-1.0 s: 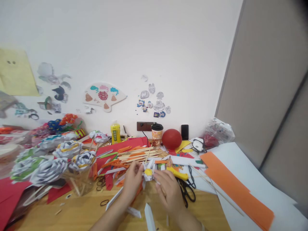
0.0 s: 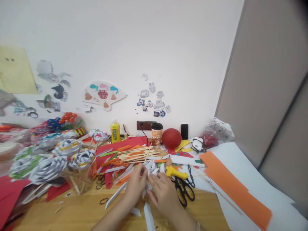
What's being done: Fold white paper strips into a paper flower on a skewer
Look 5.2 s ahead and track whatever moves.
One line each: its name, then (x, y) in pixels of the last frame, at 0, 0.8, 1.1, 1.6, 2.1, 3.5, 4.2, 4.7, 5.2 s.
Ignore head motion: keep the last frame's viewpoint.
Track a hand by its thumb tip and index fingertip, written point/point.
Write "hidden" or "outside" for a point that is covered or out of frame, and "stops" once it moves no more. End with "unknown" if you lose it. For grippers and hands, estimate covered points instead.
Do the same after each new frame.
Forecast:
white and yellow paper flower: (149, 178) (156, 184) (156, 180) (158, 184) (157, 194) (150, 190) (149, 187) (149, 184) (150, 174)
left hand: (147, 169)/(146, 174) (156, 176)/(158, 174) (153, 175)/(154, 171) (158, 179)/(156, 180) (156, 184)/(154, 183) (152, 173)/(150, 178) (150, 171)/(149, 177) (149, 169)/(147, 174) (143, 162)/(142, 168)
right hand: (150, 189)/(146, 176) (159, 176)/(157, 174) (159, 175)/(157, 172) (159, 177)/(161, 178) (158, 185)/(159, 181) (154, 188)/(149, 182) (150, 193)/(147, 188) (151, 192)/(147, 183) (162, 174)/(158, 171)

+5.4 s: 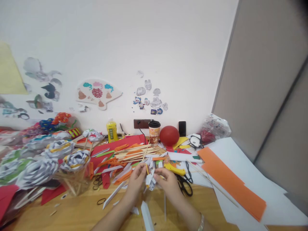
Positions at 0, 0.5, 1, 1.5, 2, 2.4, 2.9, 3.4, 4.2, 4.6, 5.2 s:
white and yellow paper flower: (151, 178) (153, 179) (150, 183) (149, 182) (148, 184) (148, 188) (147, 188) (149, 180) (156, 183) (155, 180) (152, 182)
left hand: (147, 165)/(147, 168) (154, 173)/(153, 174) (151, 173)/(150, 178) (150, 171)/(149, 176) (150, 172)/(149, 177) (150, 177)/(149, 179) (151, 177)/(150, 179) (149, 170)/(148, 173) (156, 177)/(155, 178) (155, 175)/(156, 170) (155, 175)/(151, 174)
right hand: (155, 174)/(153, 173) (156, 176)/(154, 174) (154, 179)/(151, 178) (153, 183)/(148, 183) (150, 188)/(146, 186) (150, 185)/(147, 189) (150, 188)/(147, 188) (153, 182)/(150, 177) (158, 173)/(156, 174) (158, 174)/(156, 173) (154, 182)/(151, 182)

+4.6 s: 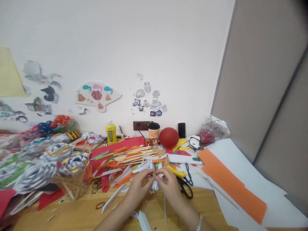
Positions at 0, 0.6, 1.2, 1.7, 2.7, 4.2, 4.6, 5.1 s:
white and yellow paper flower: (155, 183) (151, 185) (149, 185) (149, 187) (154, 185) (154, 196) stops
left hand: (154, 178)/(156, 173) (154, 177)/(151, 176) (153, 175)/(148, 176) (153, 176)/(148, 176) (154, 179)/(153, 178) (154, 187)/(152, 185) stops
right hand: (158, 176)/(156, 175) (154, 185)/(150, 185) (153, 185)/(151, 188) (152, 186)/(150, 190) (157, 178)/(157, 177) (155, 184)/(157, 184) stops

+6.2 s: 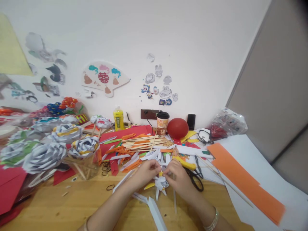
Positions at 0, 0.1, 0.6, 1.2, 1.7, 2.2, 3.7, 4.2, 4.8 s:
white and yellow paper flower: (161, 182) (161, 182) (160, 182) (158, 183) (157, 181) (156, 180) (159, 173) (158, 175) (158, 171)
left hand: (164, 168)/(161, 172) (164, 168)/(161, 171) (163, 169)/(162, 171) (158, 175)/(159, 178) (161, 167)/(160, 173) (158, 166)/(157, 171) (159, 161)/(159, 167) (160, 163)/(159, 169) (159, 159)/(157, 165)
right hand: (165, 174)/(165, 178) (165, 173)/(163, 174) (164, 175)/(164, 176) (162, 176)/(160, 175) (162, 175)/(158, 173) (163, 176)/(156, 177) (161, 176)/(158, 170) (161, 176)/(158, 175) (163, 175)/(158, 167)

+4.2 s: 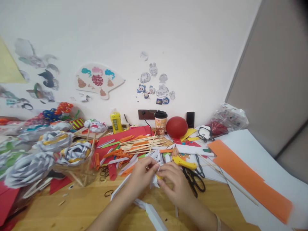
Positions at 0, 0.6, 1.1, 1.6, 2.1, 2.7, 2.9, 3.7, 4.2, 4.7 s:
white and yellow paper flower: (157, 178) (157, 174) (157, 173) (155, 178) (153, 177) (159, 169) (162, 174) (165, 167) (165, 168) (164, 171)
left hand: (158, 165)/(158, 171) (157, 162)/(156, 168) (156, 161)/(155, 167) (158, 164)/(157, 170) (158, 162)/(155, 168) (159, 162)/(156, 166) (164, 168)/(160, 168) (163, 170)/(162, 161) (163, 172)/(164, 166) (164, 174)/(163, 169)
right hand: (160, 179)/(156, 178) (162, 178)/(156, 171) (163, 177)/(156, 169) (157, 180)/(154, 177) (159, 180)/(152, 175) (165, 167)/(164, 162) (165, 167)/(165, 164) (170, 164)/(168, 160) (169, 164)/(167, 160) (167, 166)/(166, 165)

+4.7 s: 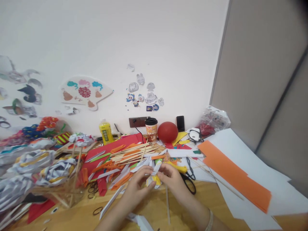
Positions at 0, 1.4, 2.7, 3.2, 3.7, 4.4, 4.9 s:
white and yellow paper flower: (154, 178) (155, 180) (160, 183) (160, 184) (158, 181) (152, 178) (150, 177)
left hand: (154, 181)/(154, 177) (152, 173)/(153, 168) (159, 192)/(160, 184) (159, 190)/(164, 187) (157, 183)/(160, 183) (155, 181)/(154, 174) (151, 176)/(149, 173)
right hand: (157, 173)/(156, 172) (157, 172)/(161, 173) (158, 169)/(160, 173) (159, 169)/(160, 173) (160, 168)/(159, 169) (156, 176)/(154, 170) (152, 188)/(152, 167)

